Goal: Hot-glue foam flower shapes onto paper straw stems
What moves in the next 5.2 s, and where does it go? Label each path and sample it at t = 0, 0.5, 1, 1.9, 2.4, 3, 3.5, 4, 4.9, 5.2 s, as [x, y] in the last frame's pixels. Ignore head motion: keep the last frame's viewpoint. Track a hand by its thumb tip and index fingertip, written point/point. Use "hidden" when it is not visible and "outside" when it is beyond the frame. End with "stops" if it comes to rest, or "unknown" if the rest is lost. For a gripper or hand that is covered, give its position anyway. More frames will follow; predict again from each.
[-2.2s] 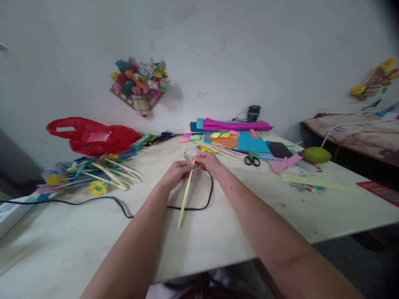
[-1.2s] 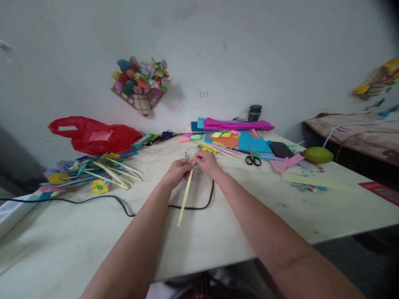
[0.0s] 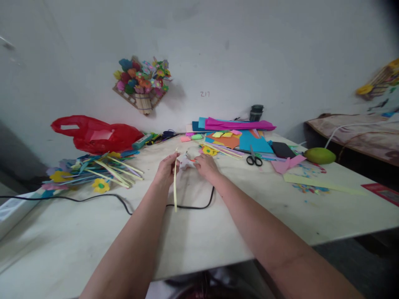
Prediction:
white hot glue gun: [186, 162] [190, 159] [200, 156] [209, 155] stops
left hand: [178, 154]/[179, 155] [178, 155]/[179, 154] [184, 156]/[184, 158] [188, 163]/[186, 166] stops
right hand: [196, 164]/[194, 161] [200, 165]/[193, 156] [201, 161]/[202, 157] [203, 156]/[205, 161] [202, 158]/[206, 164] stops

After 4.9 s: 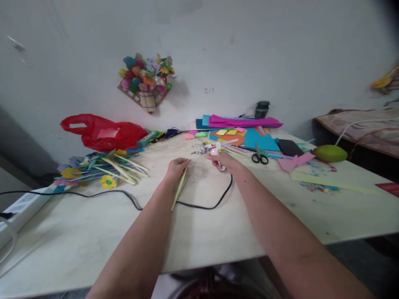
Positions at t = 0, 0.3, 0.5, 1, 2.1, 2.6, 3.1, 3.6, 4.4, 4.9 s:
pale yellow paper straw: [180, 185] [179, 185] [180, 184] [178, 178] [179, 183] [179, 183] [178, 182] [175, 176] [182, 180] [184, 181]
white hot glue gun: [213, 153] [214, 153] [214, 151] [206, 155] [212, 151] [212, 151] [213, 148] [196, 161] [199, 166] [199, 166]
left hand: [192, 161]/[190, 163] [192, 160]/[190, 163] [190, 159]/[190, 160] [185, 155]/[186, 154] [189, 158]/[189, 158] [190, 158]/[190, 158] [189, 157]/[189, 158] [181, 152]/[182, 151] [193, 155]/[193, 155] [195, 156]/[196, 157]
right hand: [206, 156]/[213, 161] [206, 156]/[213, 160] [206, 154]/[212, 159] [208, 161]/[206, 154] [207, 152]/[212, 158] [207, 152]/[212, 159] [207, 151]/[210, 156] [200, 166]/[197, 159] [215, 154]/[215, 155] [231, 158]/[229, 156]

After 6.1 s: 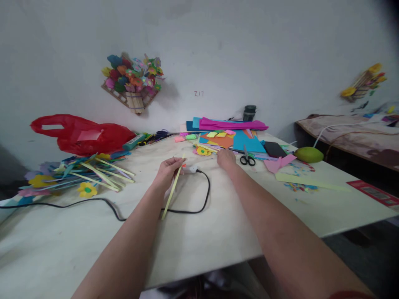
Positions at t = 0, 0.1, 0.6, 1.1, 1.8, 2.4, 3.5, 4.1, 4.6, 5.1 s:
light blue foam flower: hidden hidden hidden [210, 149] [197, 150] [196, 151] [190, 154] stops
right hand: [220, 156]/[219, 156] [221, 155]/[220, 154] [218, 153]/[216, 155] [215, 148]/[214, 149] [199, 152]/[200, 148] [197, 151]/[195, 148] [193, 155]/[191, 156] [192, 156]/[188, 155] stops

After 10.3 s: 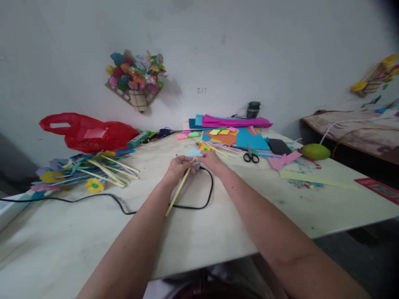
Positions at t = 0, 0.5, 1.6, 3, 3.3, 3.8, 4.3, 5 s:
pale yellow paper straw: [179, 186] [179, 186] [177, 184] [184, 185] [185, 184] [183, 176] [177, 162] [174, 145]
light blue foam flower: [195, 153] [194, 153] [192, 154] [193, 149] [190, 148] [175, 146] [155, 137] [158, 122]
left hand: [197, 161]/[193, 162] [195, 160]/[192, 162] [191, 161]/[191, 158] [193, 159]/[194, 160] [191, 157]/[190, 159] [178, 150]/[177, 152] [169, 148]/[168, 150] [181, 150]/[181, 154]
right hand: [193, 158]/[196, 160] [197, 155]/[203, 159] [197, 157]/[192, 156] [200, 151]/[195, 150] [201, 151]/[197, 143] [177, 171]/[182, 179] [182, 175]/[188, 178] [184, 164]/[187, 169]

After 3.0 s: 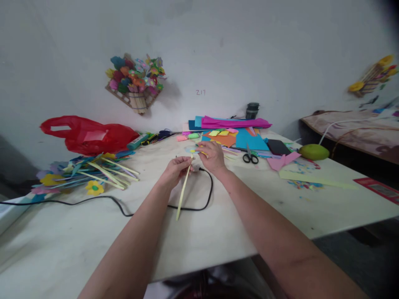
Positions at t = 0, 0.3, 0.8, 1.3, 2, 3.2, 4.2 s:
pale yellow paper straw: [184, 187] [185, 185] [182, 177] [177, 164] [173, 147] hidden [130, 169]
light blue foam flower: [193, 150] [189, 150] [174, 147] [155, 140] [158, 125] hidden [122, 155]
left hand: [193, 161]/[193, 162] [191, 158]/[189, 161] [178, 152]/[177, 154] [169, 150]/[168, 152] [180, 152]/[180, 156] unknown
right hand: [200, 152]/[194, 151] [200, 153]/[197, 145] [177, 173]/[181, 180] [181, 176]/[188, 180] [184, 166]/[187, 171] [185, 165]/[185, 170] [189, 161]/[189, 166]

